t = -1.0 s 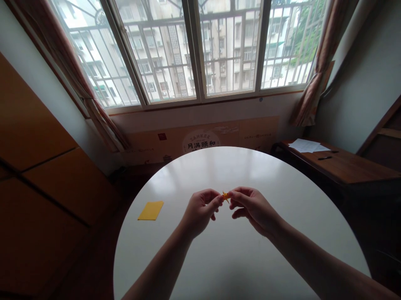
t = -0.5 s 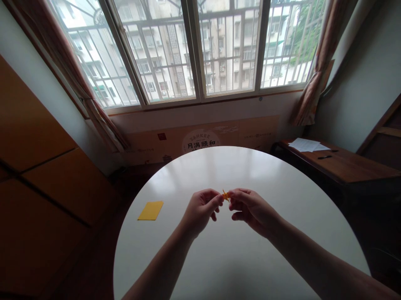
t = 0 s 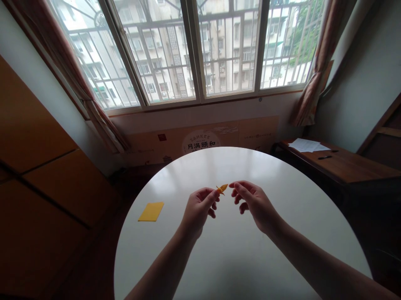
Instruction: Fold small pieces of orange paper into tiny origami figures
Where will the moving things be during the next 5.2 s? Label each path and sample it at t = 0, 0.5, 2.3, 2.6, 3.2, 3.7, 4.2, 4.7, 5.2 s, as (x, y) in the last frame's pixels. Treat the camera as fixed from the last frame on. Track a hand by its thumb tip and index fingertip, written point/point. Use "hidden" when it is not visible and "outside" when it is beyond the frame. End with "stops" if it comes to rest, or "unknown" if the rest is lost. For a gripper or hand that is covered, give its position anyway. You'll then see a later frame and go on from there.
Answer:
tiny orange origami crane: (221, 189) (224, 191) hidden (249, 160) stops
left hand: (221, 191)/(221, 198) (226, 194)/(226, 202) (218, 191)/(212, 203) (217, 191)/(212, 204) (212, 191)/(212, 206) (213, 191)/(213, 205) (213, 191)/(214, 205) (215, 191)/(214, 205) (219, 193)/(215, 203)
right hand: (234, 184)/(230, 190) (228, 194)/(228, 196) unknown

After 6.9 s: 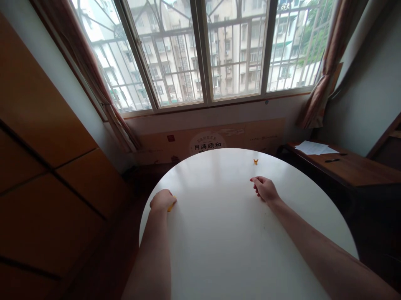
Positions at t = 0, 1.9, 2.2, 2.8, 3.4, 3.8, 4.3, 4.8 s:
small orange paper square: (170, 205) hidden (213, 193) (222, 195) (224, 191) (230, 197) (228, 193) (236, 196)
right hand: (252, 180)/(250, 182) (251, 180)/(249, 182) (248, 181)/(245, 184) (234, 204)/(224, 190) (232, 193)/(230, 179) (235, 199)/(228, 179) (232, 197)/(231, 173) (236, 184)/(232, 175)

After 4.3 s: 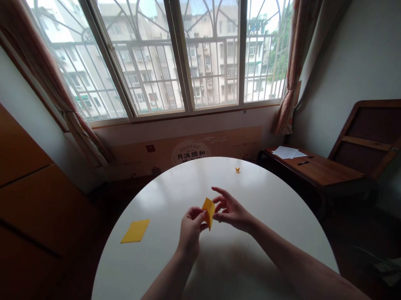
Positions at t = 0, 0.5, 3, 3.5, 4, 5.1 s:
small orange paper square: (209, 212) (217, 215) (215, 212) (213, 212) (213, 212) (208, 208)
left hand: (209, 211)/(202, 214) (213, 212)/(207, 209) (211, 210)/(211, 213) (211, 210)/(211, 214) (209, 211)/(210, 214) (205, 206)/(205, 210)
right hand: (213, 219)/(211, 189) (216, 203)/(212, 191) unknown

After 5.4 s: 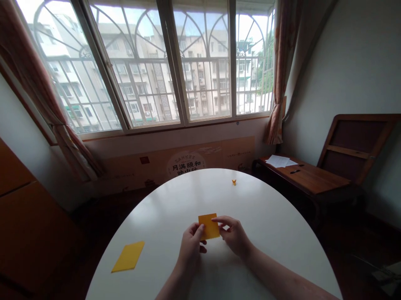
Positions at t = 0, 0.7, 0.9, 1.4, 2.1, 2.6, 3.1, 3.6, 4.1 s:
small orange paper square: (209, 227) (209, 227) (208, 225) (208, 224) (212, 228) (212, 229) (215, 231) (216, 244) (219, 244)
left hand: (207, 224)/(206, 229) (208, 224)/(207, 228) (207, 223)/(206, 226) (197, 217)/(198, 217) (212, 228)/(211, 231) (211, 228)/(210, 228) (214, 231)/(208, 224) (210, 233)/(210, 224) (214, 235)/(213, 239)
right hand: (220, 229)/(210, 222) (218, 228)/(211, 225) (216, 227)/(211, 224) (210, 227)/(210, 226) (213, 228)/(215, 220) (213, 226)/(214, 222) (216, 223)/(216, 224) (214, 233)/(216, 234) (213, 232)/(215, 235)

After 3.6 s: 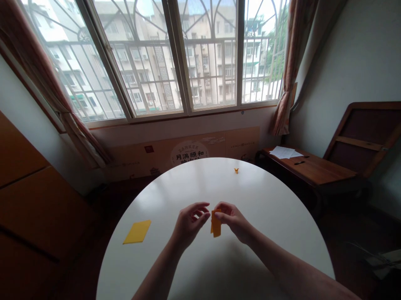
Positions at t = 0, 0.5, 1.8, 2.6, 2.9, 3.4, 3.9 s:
small orange paper square: (216, 223) (218, 223) (221, 221) (220, 212) (225, 216) (226, 220) (226, 219)
left hand: (210, 213)/(210, 206) (213, 215)/(212, 220) (214, 217)/(215, 220) (212, 218)/(215, 214) (217, 223)/(219, 217) stops
right hand: (214, 214)/(215, 215) (212, 212)/(214, 216) (214, 210)/(216, 216) (215, 212)/(218, 217) (219, 215)/(223, 220) (219, 220)/(219, 224) (218, 220)/(219, 225)

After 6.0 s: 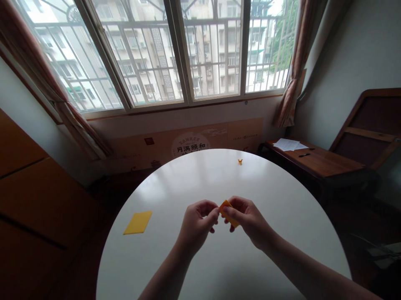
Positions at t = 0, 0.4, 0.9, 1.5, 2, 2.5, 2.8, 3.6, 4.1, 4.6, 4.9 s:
small orange paper square: (229, 213) (231, 216) (233, 220) (231, 219) (234, 216) (234, 219) (233, 218) (231, 218) (226, 221) (228, 223) (228, 223)
left hand: (222, 210)/(221, 214) (222, 212)/(221, 216) (224, 212)/(223, 217) (221, 211)/(221, 216) (216, 211)/(220, 204) (220, 214)/(224, 211) (220, 215)/(225, 211) (214, 213)/(220, 209) (217, 213)/(218, 221) stops
right hand: (223, 208)/(224, 214) (226, 204)/(226, 209) (227, 204)/(230, 210) (224, 209)/(223, 209) (225, 209)/(229, 212) (224, 210)/(226, 213) (224, 210)/(225, 214) (223, 212)/(224, 217) (218, 217)/(219, 223) (221, 212)/(222, 217) (220, 213)/(222, 219)

